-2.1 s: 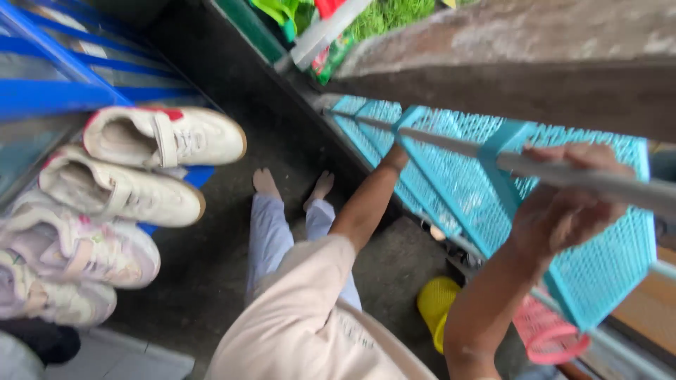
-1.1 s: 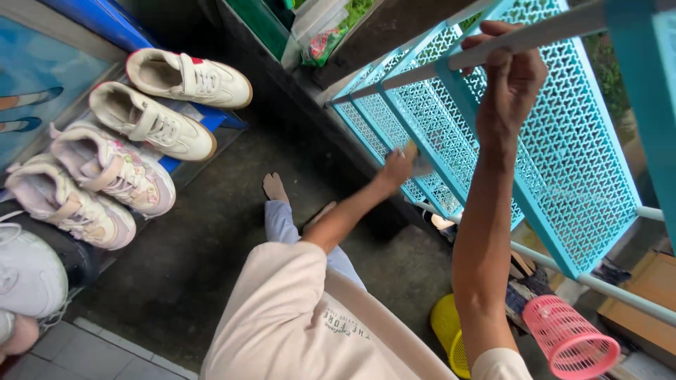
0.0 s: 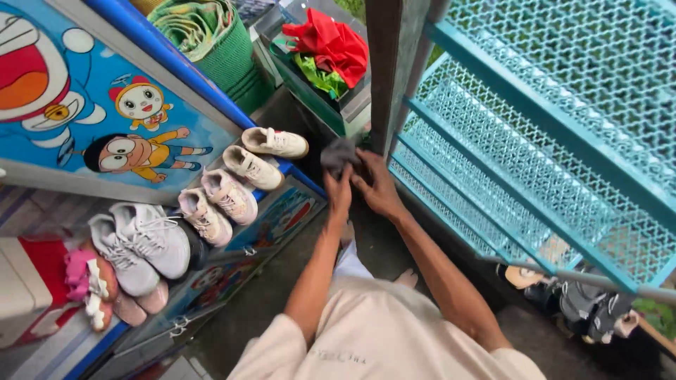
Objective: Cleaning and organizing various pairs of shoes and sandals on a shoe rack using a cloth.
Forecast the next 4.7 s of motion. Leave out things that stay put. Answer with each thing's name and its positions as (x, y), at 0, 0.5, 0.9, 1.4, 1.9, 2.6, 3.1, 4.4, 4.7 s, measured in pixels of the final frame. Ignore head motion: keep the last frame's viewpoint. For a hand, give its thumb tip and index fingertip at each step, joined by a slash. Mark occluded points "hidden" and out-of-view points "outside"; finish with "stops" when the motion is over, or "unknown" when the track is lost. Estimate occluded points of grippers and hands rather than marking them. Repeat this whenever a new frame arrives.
gray and yellow-green cloth: (338, 156) (360, 20) (406, 196) (542, 364) outside outside outside outside outside
black sandal with thin silver straps: (604, 315) (604, 315) (604, 315) (604, 315) (604, 315) (618, 328) outside outside outside
left hand: (350, 165)/(341, 154) (358, 43)/(352, 11) (402, 195)/(394, 186) (526, 340)/(520, 331) outside (594, 354)/(578, 346) outside outside outside
right hand: (357, 179)/(361, 156) (369, 154)/(373, 139) (407, 208)/(425, 188) outside outside outside outside outside outside

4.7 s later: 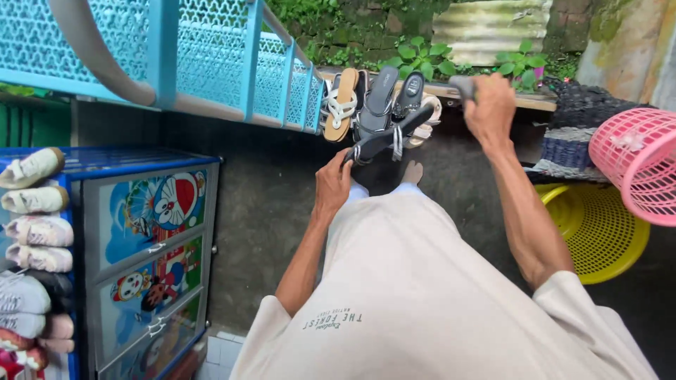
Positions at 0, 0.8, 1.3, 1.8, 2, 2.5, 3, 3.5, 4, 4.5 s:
gray and yellow-green cloth: (464, 88) (404, 155) (410, 155) (412, 162) (409, 159) (405, 136) (368, 115) (361, 117) (338, 146) (309, 152)
black sandal with thin silver straps: (389, 136) (389, 81) (383, 79) (381, 85) (383, 89) (359, 63) stops
black sandal with thin silver straps: (377, 101) (377, 101) (376, 106) (370, 119) (365, 117) (370, 113) (397, 85) (386, 80) (361, 94) (300, 163)
left hand: (351, 164)/(353, 151) (386, 140)/(388, 137) (376, 133)/(369, 140) (357, 151)/(352, 151) (349, 155)/(345, 154) (355, 148)/(351, 146) (363, 140)/(357, 127) (352, 130)/(348, 117) (340, 147)/(332, 143) (293, 197)/(289, 187)
right hand: (470, 96)/(470, 85) (400, 126)/(402, 121) (402, 124)/(402, 125) (405, 130)/(404, 128) (401, 133)/(418, 128) (393, 131)/(403, 121) (393, 122)/(380, 104) (368, 139)/(356, 117) (348, 156)/(328, 142) (305, 174)/(279, 159)

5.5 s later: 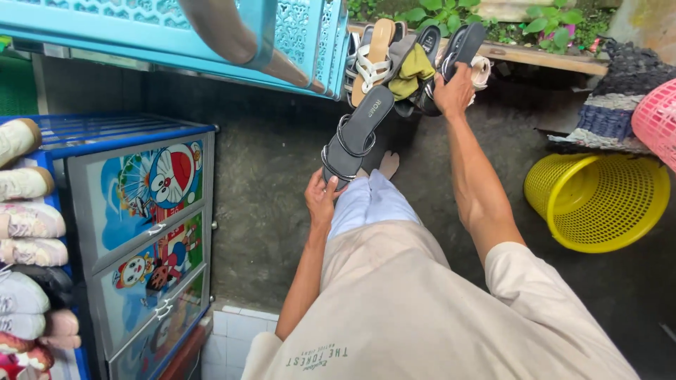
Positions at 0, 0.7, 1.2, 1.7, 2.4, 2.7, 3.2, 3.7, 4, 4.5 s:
black sandal with thin silver straps: (454, 61) (441, 58) (355, 147) (235, 169) (169, 95) (179, 79) (196, 78) (202, 76) stops
black sandal with thin silver straps: (356, 135) (342, 133) (312, 150) (208, 167) (159, 97) (161, 76) (171, 74) stops
left hand: (333, 178)/(329, 166) (330, 180)/(323, 168) (308, 195)/(300, 186) (222, 205)/(217, 197) (161, 117)/(163, 112) (161, 87)/(160, 82) (167, 77)/(168, 76) (149, 97)/(132, 87) (159, 144)/(148, 131) (240, 160)/(239, 147)
right hand: (437, 74)/(457, 59) (426, 86)/(422, 90) (364, 187)/(369, 177) (263, 199)/(271, 196) (182, 110)/(187, 107) (181, 83)/(191, 77) (190, 83)/(204, 73) (174, 101)/(169, 79) (192, 141)/(189, 122) (331, 148)/(340, 142)

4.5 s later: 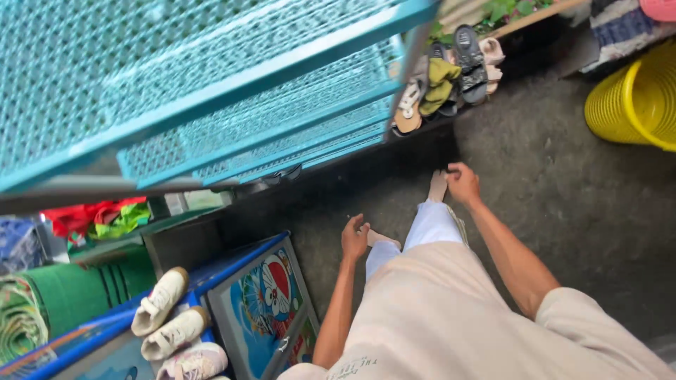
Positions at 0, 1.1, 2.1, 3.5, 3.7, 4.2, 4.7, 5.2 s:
gray and yellow-green cloth: (438, 84) (454, 55) outside (487, 49) (497, 53) (488, 41) (484, 84) (494, 46)
tan sandal with white straps: (410, 106) (404, 82) (459, 60) (478, 64) (481, 64) (500, 46) (494, 84) (466, 93)
tan sandal with white straps: hidden hidden hidden (497, 20) (498, 19) outside (515, 33) outside
left hand: (366, 223)/(360, 213) (410, 104)/(415, 116) (450, 102)/(444, 105) (459, 82)/(450, 78) (452, 78)/(442, 77) (463, 70)/(443, 65) (485, 107)/(460, 94) (464, 123)/(445, 115)
right hand: (445, 175)/(450, 167) (471, 11)/outside outside (544, 3)/outside (558, 16)/outside (535, 3)/outside (525, 51)/(504, 48) (519, 30)/(524, 12)

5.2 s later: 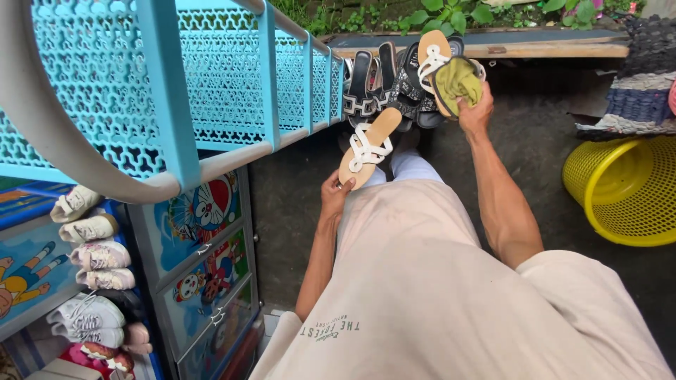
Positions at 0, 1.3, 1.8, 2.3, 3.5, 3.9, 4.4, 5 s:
gray and yellow-green cloth: (457, 84) (403, 89) (395, 96) (391, 78) (394, 113) (424, 97) (440, 119) (449, 146)
tan sandal with white straps: (369, 149) (377, 133) (377, 125) (367, 98) (369, 115) (363, 118) (370, 163) (405, 132)
left hand: (355, 178)/(346, 159) (364, 154)/(359, 145) (365, 149)/(359, 136) (354, 145)/(350, 133) (352, 146)/(348, 133) (341, 155)/(336, 141) (342, 188)/(342, 175) (370, 149)/(372, 137)
right hand: (458, 96)/(471, 79) (400, 109)/(399, 104) (402, 113)/(400, 103) (403, 102)/(392, 83) (403, 122)/(393, 105) (429, 103)/(428, 91) (456, 97)/(462, 101) (456, 110)/(448, 104)

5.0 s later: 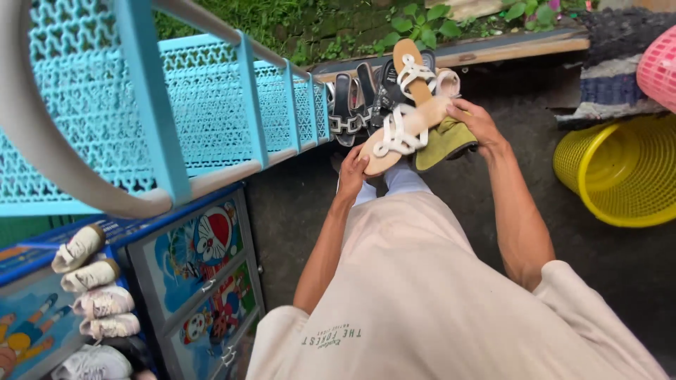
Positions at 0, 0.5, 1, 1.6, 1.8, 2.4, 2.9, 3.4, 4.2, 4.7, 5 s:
gray and yellow-green cloth: (446, 144) (461, 131) (469, 122) (468, 142) (432, 172) (313, 254) (240, 251) (227, 186) (237, 157) (232, 193) (260, 214)
tan sandal with white straps: (401, 135) (429, 101) (439, 103) (433, 120) (399, 149) (303, 211) (258, 206) (253, 149) (256, 131) stops
tan sandal with white straps: (414, 74) (414, 74) (422, 67) (404, 106) (380, 144) (225, 254) (183, 239) (190, 178) hidden hidden hidden
left hand: (368, 156)/(370, 144) (428, 140)/(419, 133) (416, 91)/(409, 88) (396, 134)/(391, 118) (385, 161)/(383, 143) (279, 239)/(272, 225) (234, 217)/(233, 211) (232, 170)/(229, 165) (237, 178)/(236, 174) (234, 193)/(238, 187) (263, 208)/(263, 202)
right hand: (448, 108)/(440, 104) (447, 116)/(446, 107) (454, 108)/(454, 102) (450, 129)/(448, 122) (414, 165)/(411, 159) (293, 249)/(292, 233) (225, 243)/(227, 238) (219, 176)/(221, 169) (232, 146)/(238, 139) (220, 183)/(223, 182) (243, 218)/(247, 209)

